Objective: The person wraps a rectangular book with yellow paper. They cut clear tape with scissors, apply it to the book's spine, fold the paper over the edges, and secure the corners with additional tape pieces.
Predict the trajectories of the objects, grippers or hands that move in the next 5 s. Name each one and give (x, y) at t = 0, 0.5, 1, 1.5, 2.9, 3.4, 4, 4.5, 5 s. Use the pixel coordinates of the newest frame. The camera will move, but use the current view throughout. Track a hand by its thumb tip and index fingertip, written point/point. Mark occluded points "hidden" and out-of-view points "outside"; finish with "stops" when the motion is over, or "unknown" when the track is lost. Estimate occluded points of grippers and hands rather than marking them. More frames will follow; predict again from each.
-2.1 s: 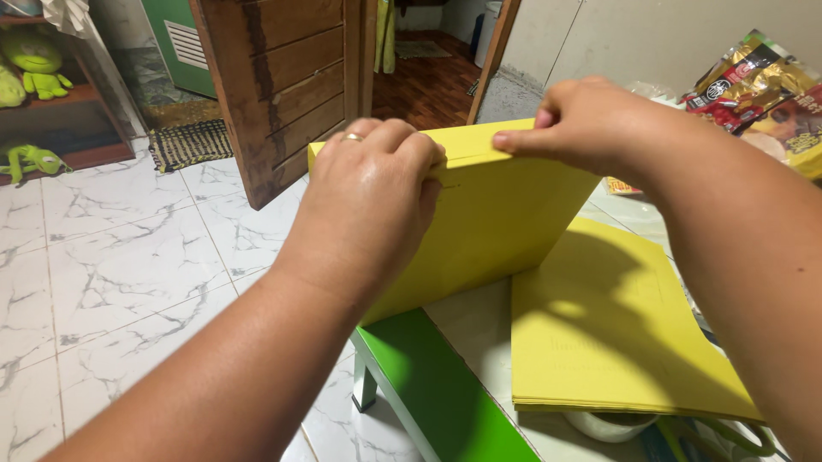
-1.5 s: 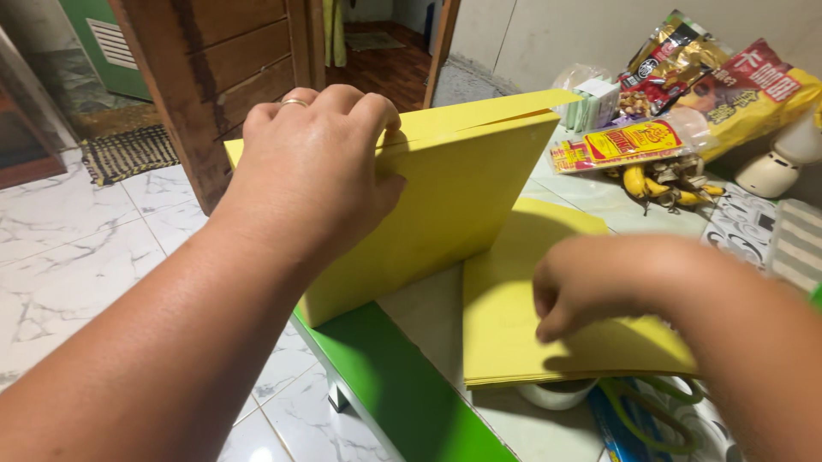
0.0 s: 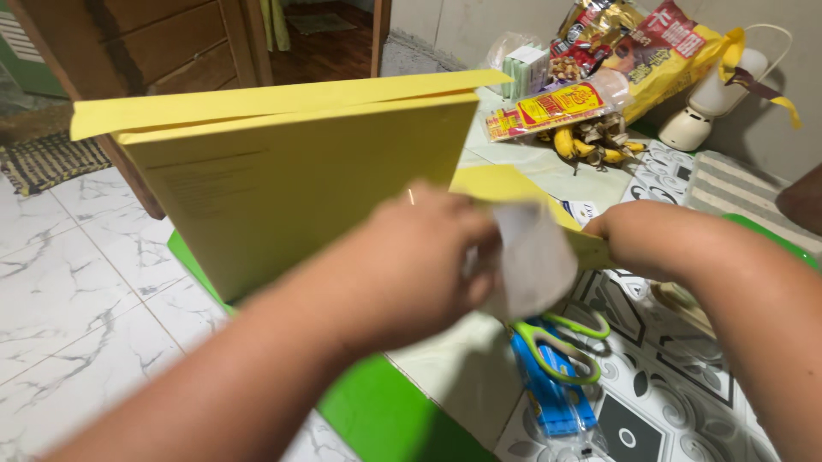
stack of yellow paper sheets: (539, 212) (555, 208) (548, 220) (510, 258) stops
roll of clear tape: (527, 259) (395, 176) (389, 187) (400, 166) (368, 236) (269, 254) (331, 246) (360, 248) (331, 216)
left hand: (476, 285)/(471, 266) (375, 166)/(373, 144) (382, 173)/(380, 150) (395, 149)/(399, 139) (357, 220)/(375, 193) (301, 273)/(322, 229) (367, 296)/(361, 273) (389, 262)/(312, 156) (370, 259)/(313, 159)
right hand: (613, 255)/(580, 259) (649, 225)/(625, 208) (557, 248)/(544, 191) (449, 165)/(457, 108) (454, 145)/(405, 134) (371, 209)/(358, 155) (416, 187)/(356, 183) (413, 169)/(388, 186) (414, 166)/(380, 150)

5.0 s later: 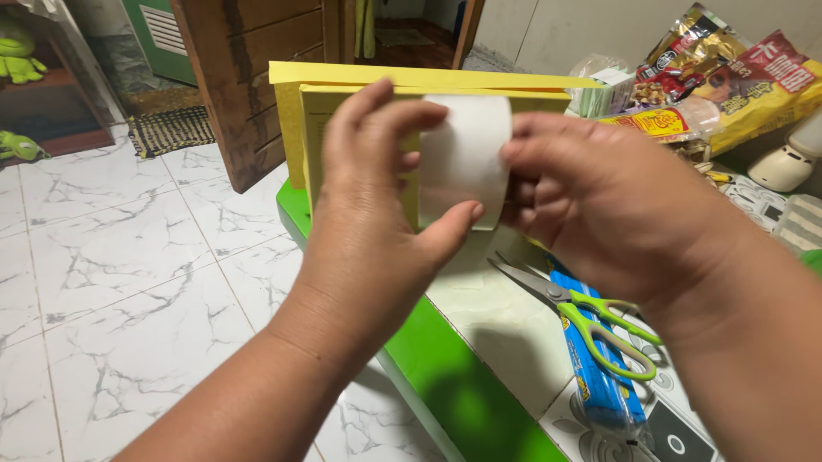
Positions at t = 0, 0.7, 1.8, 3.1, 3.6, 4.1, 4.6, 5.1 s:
roll of clear tape: (464, 162) (458, 192) (468, 183) (426, 197) (460, 154) (451, 154) (454, 156) (461, 147)
left hand: (471, 214)/(444, 123) (431, 148)/(445, 160) (439, 161)/(445, 162) (370, 88)/(399, 92) (422, 148)/(411, 112) (424, 138)/(414, 119) (429, 147)/(405, 121) (426, 146)/(405, 132)
right hand: (516, 145)/(484, 131) (490, 165)/(459, 152) (513, 153)/(472, 145) (464, 235)/(431, 189) (459, 208)/(449, 165) (456, 224)/(446, 179) (455, 226)/(446, 183) (461, 214)/(458, 177)

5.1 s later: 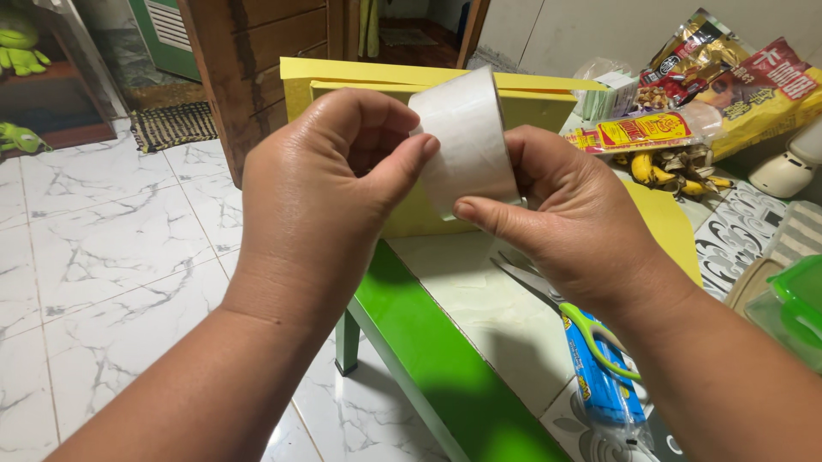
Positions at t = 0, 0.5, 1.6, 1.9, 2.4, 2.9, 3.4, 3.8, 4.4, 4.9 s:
roll of clear tape: (465, 144) (466, 151) (464, 158) (468, 160) (463, 186) (469, 197) (465, 211) (471, 239) (452, 285) (415, 285)
left hand: (430, 142)/(410, 128) (426, 143)/(417, 141) (423, 140)/(402, 125) (426, 144)/(420, 132) (427, 149)/(412, 140) (442, 166)/(404, 121) (438, 162)/(423, 157) (449, 189)/(436, 182) (440, 223)/(429, 213) (410, 236)/(404, 214)
right hand: (463, 210)/(461, 173) (463, 220)/(458, 177) (464, 226)/(453, 179) (468, 227)/(459, 185) (459, 227)/(448, 194) (464, 234)/(458, 210) (461, 229)/(448, 204) (462, 231)/(450, 223) (500, 259)/(489, 253) (580, 333)/(591, 294)

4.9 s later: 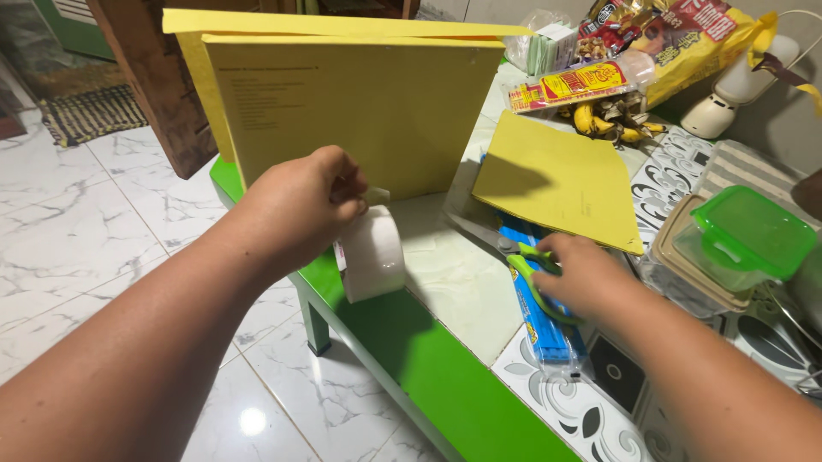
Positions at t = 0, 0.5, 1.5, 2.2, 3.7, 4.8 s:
roll of clear tape: (370, 254) (365, 249) (372, 218) (372, 220) (364, 230) (363, 237)
green-handled scissors: (527, 261) (537, 257) (478, 257) (465, 256) (501, 218) (524, 160)
left hand: (359, 204)/(352, 183) (356, 206)/(351, 185) (363, 203)/(357, 198) (369, 215)/(364, 209) (354, 184)/(356, 187) (353, 174)/(356, 187)
right hand: (539, 286)/(548, 248) (549, 277)/(578, 266) (513, 260)/(511, 318) (478, 259)/(481, 311) (561, 250)/(566, 218) (574, 190)/(581, 151)

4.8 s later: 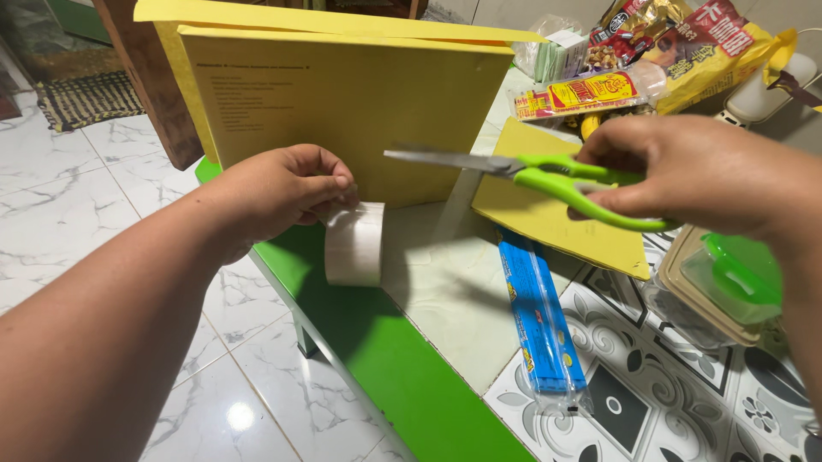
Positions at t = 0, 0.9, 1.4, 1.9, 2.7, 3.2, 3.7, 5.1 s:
roll of clear tape: (355, 244) (355, 247) (354, 247) (356, 249) (350, 265) (369, 295) (400, 286) (377, 241)
green-handled scissors: (527, 171) (468, 201) (461, 203) (461, 208) (512, 247) (514, 260) stops
small piece of clear tape: hidden hidden hidden hidden (340, 182) (339, 209) (366, 206) (280, 60)
left hand: (346, 178)/(349, 191) (348, 181)/(349, 193) (346, 181)/(349, 195) (341, 168)/(346, 181) (331, 164)/(338, 176) (327, 212)/(334, 212) (355, 205)/(364, 204) (272, 71)/(268, 59)
right hand: (579, 205)/(587, 163) (516, 229)/(517, 189) (505, 232)/(504, 194) (500, 237)/(506, 202) (536, 269)/(560, 248) (408, 314)/(418, 237) (413, 243)/(394, 233) (379, 255)/(370, 201)

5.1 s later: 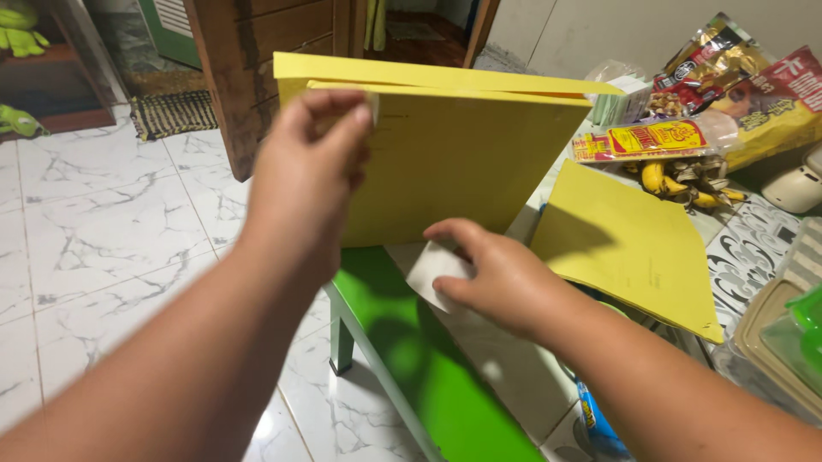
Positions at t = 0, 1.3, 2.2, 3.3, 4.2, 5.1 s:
book wrapped in yellow paper: (430, 157) (441, 169) (421, 173) (418, 180) (430, 177) (436, 160)
roll of clear tape: (439, 273) (464, 323) (464, 323) (464, 323) (464, 323) (453, 292)
small piece of clear tape: (371, 108) (381, 80) (386, 102) (369, 117) hidden hidden
left hand: (365, 118)/(359, 106) (376, 96)/(348, 98) (361, 128)/(361, 111) (360, 137)/(344, 131) (367, 125)/(363, 112) (362, 194)/(355, 157)
right hand: (436, 285)/(431, 233) (399, 75)/(406, 90) (395, 91)/(392, 99) (373, 125)/(409, 120) (393, 146)/(423, 115) (470, 311)/(475, 292)

